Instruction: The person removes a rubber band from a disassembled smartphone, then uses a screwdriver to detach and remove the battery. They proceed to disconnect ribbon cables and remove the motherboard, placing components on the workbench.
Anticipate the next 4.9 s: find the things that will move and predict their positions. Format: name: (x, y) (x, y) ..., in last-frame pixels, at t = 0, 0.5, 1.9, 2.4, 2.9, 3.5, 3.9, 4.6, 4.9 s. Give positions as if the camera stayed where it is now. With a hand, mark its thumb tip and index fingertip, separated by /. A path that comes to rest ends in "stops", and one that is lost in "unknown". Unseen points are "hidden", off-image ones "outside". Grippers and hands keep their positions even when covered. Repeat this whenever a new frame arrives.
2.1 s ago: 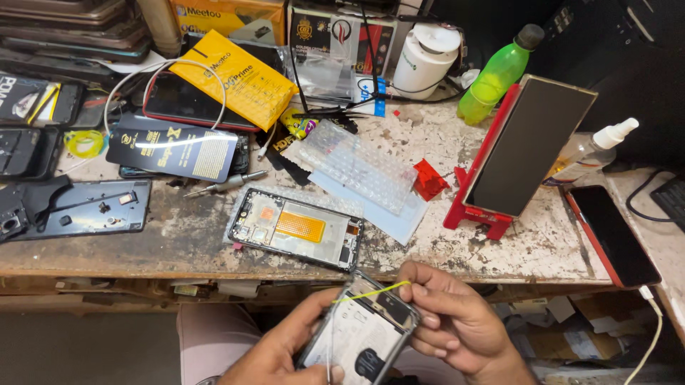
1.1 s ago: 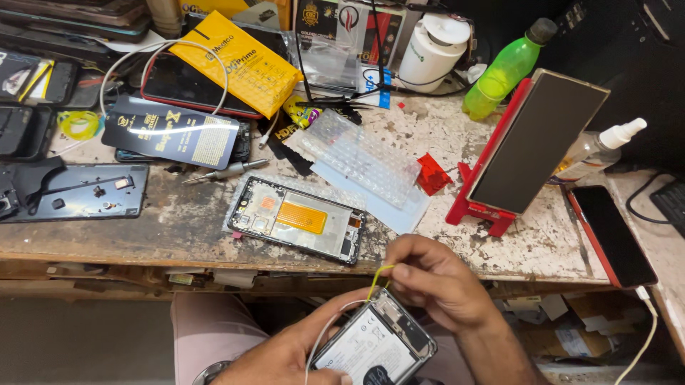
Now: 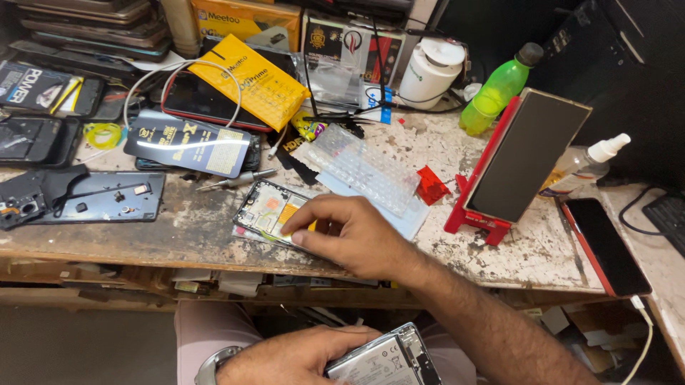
opened smartphone chassis: (380, 364) (335, 318) (221, 260) (92, 203) (123, 268) (184, 210) (168, 201) (142, 214) (135, 215)
yellow-green rubber band: (274, 237) (319, 183) stops
silver phone battery: (375, 368) (334, 319) (238, 271) (123, 214) (159, 270) (192, 223) (180, 210) (159, 227) (154, 228)
small phone speaker board: (422, 361) (366, 276) (279, 312) (174, 248) (186, 249) (201, 250) (211, 250) (193, 269) (188, 268)
left hand: outside/(391, 343) (321, 344)/(328, 279) (214, 268)/(260, 230) (72, 217)/(114, 170) (147, 245)/(166, 203) (178, 223)/(221, 186) (107, 202)/(208, 171) (81, 231)/(199, 183) (69, 239)/(198, 185)
right hand: (299, 239)/(290, 231) (347, 171)/(342, 142) (326, 312)/(322, 276) (297, 275)/(300, 203) (364, 282)/(361, 265) (347, 257)/(345, 220) (317, 276)/(320, 226) (285, 272)/(287, 243) (313, 256)/(315, 234)

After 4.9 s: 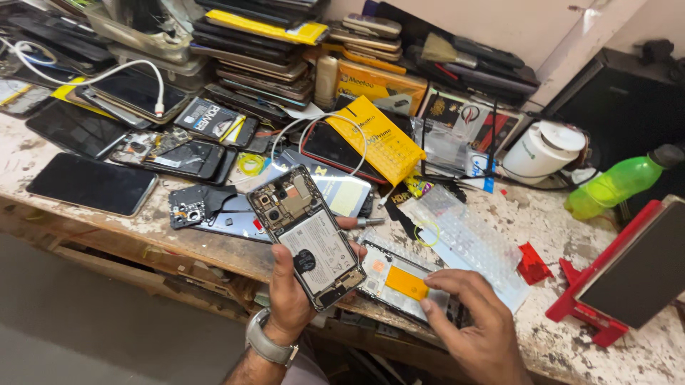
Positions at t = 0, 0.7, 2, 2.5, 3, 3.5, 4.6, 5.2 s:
opened smartphone chassis: (306, 237) (314, 242) (342, 267) (342, 270) (346, 272) (348, 266) (332, 265) (339, 272)
silver phone battery: (317, 251) (325, 257) (358, 283) (356, 286) (359, 288) (361, 283) (384, 285) (507, 217)
small phone speaker board: (337, 291) (350, 296) (382, 325) (377, 328) (379, 333) hidden hidden (371, 332)
left hand: (272, 249)/(346, 221) (276, 248)/(337, 216) (324, 296)/(372, 250) (315, 291)/(377, 251) (316, 293)/(381, 255) (313, 302)/(379, 251) (357, 281)/(363, 257) (297, 275)/(363, 248)
right hand: (427, 304)/(432, 284) (427, 318)/(436, 296) (401, 314)/(402, 306) (398, 317)/(400, 312) (401, 321)/(400, 315) (377, 331)/(381, 295) (384, 309)/(402, 278) (515, 223)/(527, 206)

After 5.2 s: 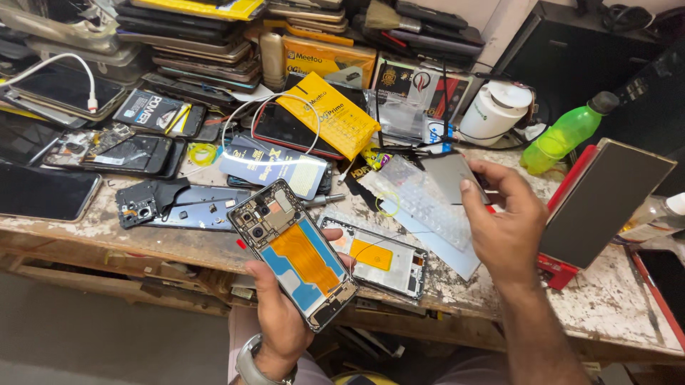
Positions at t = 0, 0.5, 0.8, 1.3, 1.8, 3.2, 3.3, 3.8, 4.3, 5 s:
opened smartphone chassis: (292, 255) (299, 254) (302, 255) (314, 256) (319, 256) (306, 256) (302, 254) (107, 319) (139, 309) (278, 272)
silver phone battery: (454, 178) (438, 207) (443, 212) stops
small phone speaker board: (331, 309) (337, 310) (341, 310) (355, 312) (362, 313) (371, 319) (372, 315) (301, 251) (219, 200) (230, 203)
left hand: (246, 263)/(317, 228) (243, 263)/(325, 226) (254, 273)/(328, 227) (265, 272)/(339, 231) (273, 281)/(343, 232) (265, 276)/(331, 233) (258, 274)/(324, 230) (28, 384)/(88, 272) (59, 361)/(148, 260) (217, 290)/(303, 241)
right hand: (463, 183)/(471, 164) (438, 224)/(440, 209) (444, 242)/(444, 228) (389, 320)/(391, 301) (386, 312)/(387, 293) (396, 324)/(401, 312) (401, 322)/(408, 312) (330, 259)/(327, 251) (236, 214)/(231, 208) (382, 305)/(383, 287)

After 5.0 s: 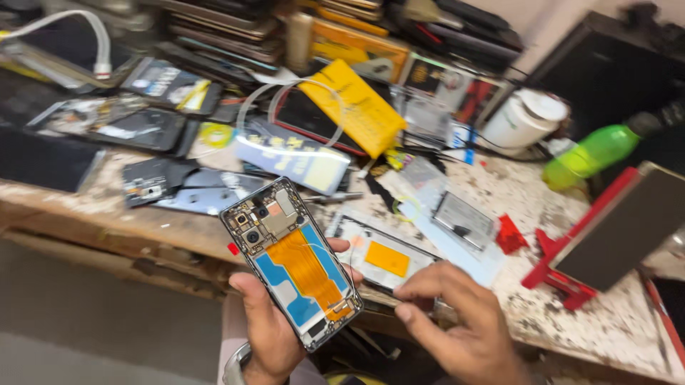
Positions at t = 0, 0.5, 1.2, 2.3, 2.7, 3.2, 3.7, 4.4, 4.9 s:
opened smartphone chassis: (291, 263) (382, 259) (389, 263) (387, 264) (391, 265) (399, 266) (392, 264) (373, 257) (372, 264)
left hand: (228, 279)/(317, 232) (343, 261)/(405, 246) (351, 266)/(415, 260) (349, 267)/(413, 260) (348, 263)/(415, 263) (361, 264)/(418, 262) (353, 260)/(411, 254) (322, 244)/(404, 247) (313, 244)/(395, 238)
right hand: (399, 307)/(403, 290) (423, 329)/(428, 312) (424, 320)/(428, 302) (421, 335)/(419, 315) (419, 333)/(417, 315) (417, 334)/(420, 320) (412, 329)/(423, 311) (428, 325)/(433, 311) (422, 343)/(412, 306)

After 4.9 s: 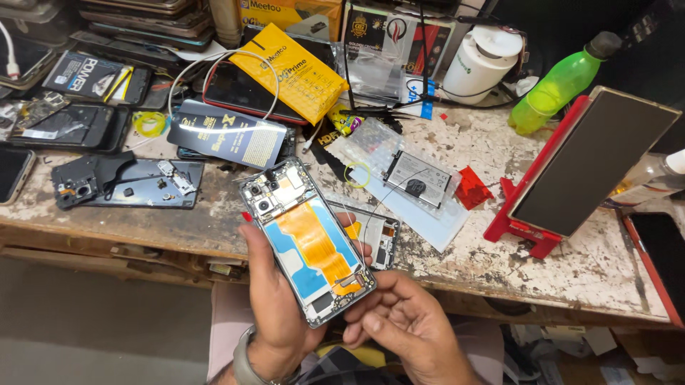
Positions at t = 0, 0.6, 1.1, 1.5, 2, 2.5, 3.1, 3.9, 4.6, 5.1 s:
opened smartphone chassis: (307, 242) (310, 248) (305, 246) (295, 251) (314, 281) (334, 295) (341, 298) (346, 299) (342, 296) (349, 302)
left hand: (238, 228)/(333, 213) (238, 221)/(341, 217) (234, 223)/(330, 210) (212, 253)/(333, 222) (235, 304)/(343, 252) (268, 318)/(350, 265) (292, 325)/(360, 271) (308, 324)/(359, 268) (298, 312)/(350, 265) (310, 330)/(361, 270)
right hand: (374, 317)/(368, 280) (366, 330)/(360, 287) (360, 335)/(353, 292) (367, 315)/(356, 280) (416, 305)/(447, 281) (356, 293)/(366, 280) (356, 289)/(364, 274) (360, 288)/(371, 276) (355, 289)/(361, 271) (349, 299)/(359, 283)

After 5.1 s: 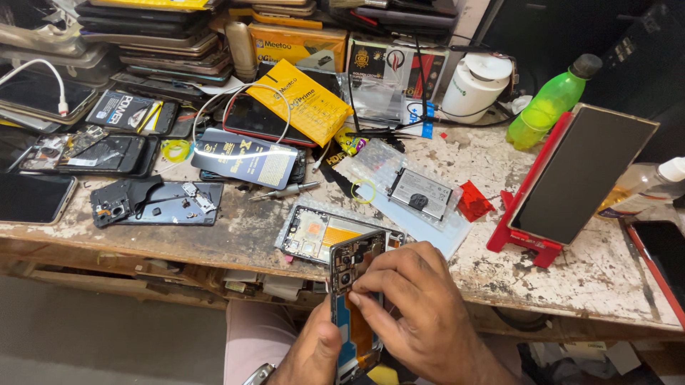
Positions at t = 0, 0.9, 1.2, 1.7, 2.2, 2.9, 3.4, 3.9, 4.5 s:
opened smartphone chassis: (356, 307) (355, 310) (345, 307) (282, 317) (270, 313) (248, 316) (247, 293) stops
small metal screwdriver: (285, 191) (285, 191) (285, 191) (285, 191) (280, 194) (275, 197) (291, 180) (217, 256) (211, 261)
left hand: (320, 330)/(367, 278) (312, 311)/(360, 290) (301, 302)/(355, 291) (288, 342)/(310, 306) (271, 335)/(296, 294) (249, 322)/(275, 293) (246, 292)/(266, 264) (252, 289)/(264, 257) (254, 291)/(260, 255)
right hand: (355, 302)/(364, 286) (353, 302)/(356, 284) (357, 314)/(361, 303) (350, 321)/(360, 308) (296, 200)/(294, 191) (291, 203)/(292, 185) (300, 192)/(291, 175) (237, 269)/(209, 248) (228, 275)/(210, 252)

